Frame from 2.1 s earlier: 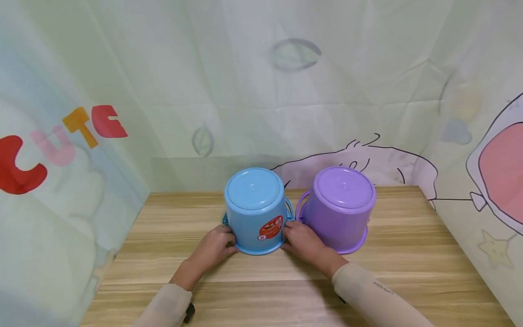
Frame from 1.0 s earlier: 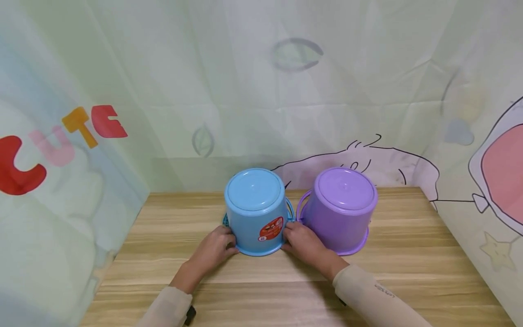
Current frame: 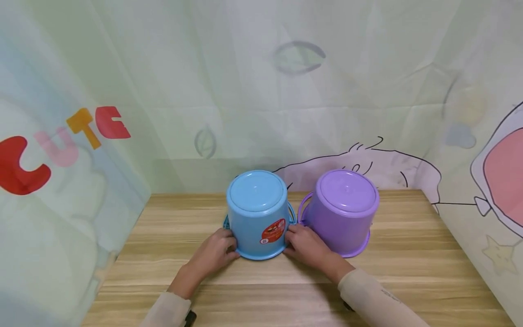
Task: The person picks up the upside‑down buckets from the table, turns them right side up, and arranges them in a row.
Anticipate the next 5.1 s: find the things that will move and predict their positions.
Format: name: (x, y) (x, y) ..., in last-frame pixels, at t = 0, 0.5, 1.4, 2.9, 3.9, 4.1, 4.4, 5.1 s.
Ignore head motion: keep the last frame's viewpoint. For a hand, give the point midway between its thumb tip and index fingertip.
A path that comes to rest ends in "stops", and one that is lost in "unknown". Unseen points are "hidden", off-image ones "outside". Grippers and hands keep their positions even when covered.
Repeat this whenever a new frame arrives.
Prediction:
left hand: (228, 253) (227, 255) (223, 255) (222, 250) (215, 244) (216, 243) (216, 239) (212, 228)
right hand: (276, 247) (277, 249) (281, 249) (287, 239) (289, 236) (289, 236) (289, 232) (288, 225)

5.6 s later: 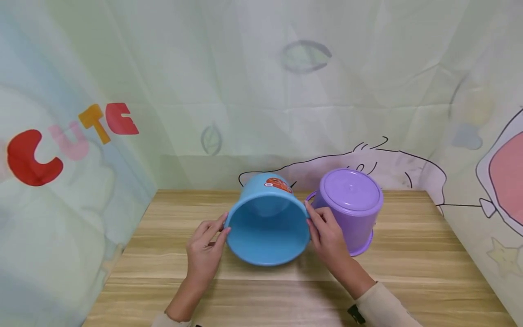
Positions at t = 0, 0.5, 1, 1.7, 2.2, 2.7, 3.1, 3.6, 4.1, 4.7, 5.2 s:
blue plastic bucket: (267, 219) (268, 224) (269, 223) (268, 222) (269, 221) (266, 220) (262, 218) (260, 213) stops
left hand: (220, 221) (221, 214) (220, 209) (220, 200) (222, 198) (220, 193) (218, 189) (218, 183) (216, 184) (218, 192) (221, 206)
right hand: (296, 210) (297, 205) (298, 200) (296, 195) (295, 192) (289, 190) (284, 187) (282, 181) (280, 182) (280, 192) (280, 203)

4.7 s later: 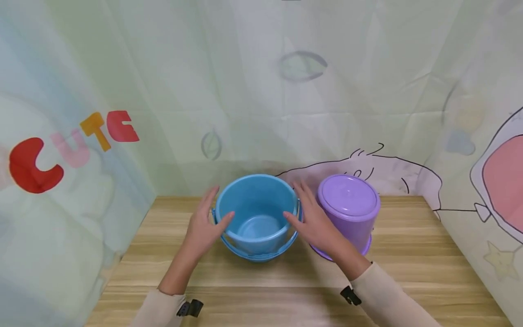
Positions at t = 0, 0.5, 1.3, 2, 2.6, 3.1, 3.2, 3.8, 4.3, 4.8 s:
blue plastic bucket: (257, 217) (257, 217) (256, 214) (255, 207) (254, 202) (254, 199) stops
left hand: (217, 198) (220, 212) (219, 209) (217, 200) (217, 193) (216, 190) (216, 189) (216, 188) (215, 186) (213, 184)
right hand: (279, 197) (279, 208) (277, 207) (274, 199) (272, 193) (271, 190) (270, 190) (270, 189) (272, 186) (288, 186)

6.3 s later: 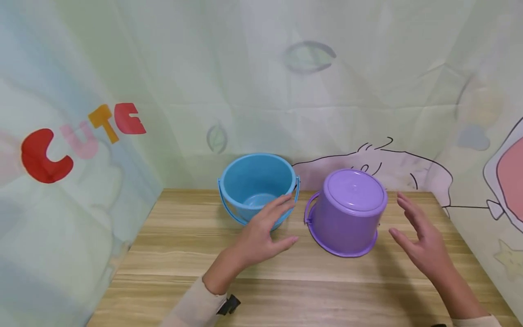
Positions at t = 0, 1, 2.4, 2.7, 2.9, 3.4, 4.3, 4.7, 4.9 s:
left hand: (286, 220) (303, 240) (307, 242) stops
right hand: (381, 215) (370, 241) (360, 248) (360, 247) (360, 247) (360, 248) stops

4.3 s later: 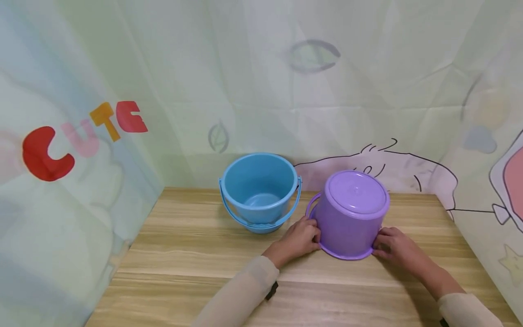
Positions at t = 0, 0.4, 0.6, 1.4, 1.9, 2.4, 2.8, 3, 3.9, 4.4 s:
purple plastic bucket: (351, 215) (352, 214) (351, 215) (348, 213) (347, 210) (345, 206) (345, 203) (345, 200) (345, 203) (347, 207)
left hand: (307, 245) (307, 246) (307, 247) (302, 241) (300, 239) (303, 235) (302, 231) (301, 230) (298, 219) (300, 210)
right hand: (362, 250) (363, 252) (363, 253) (368, 250) (368, 249) (371, 243) (373, 238) (375, 236) (377, 229) (379, 221)

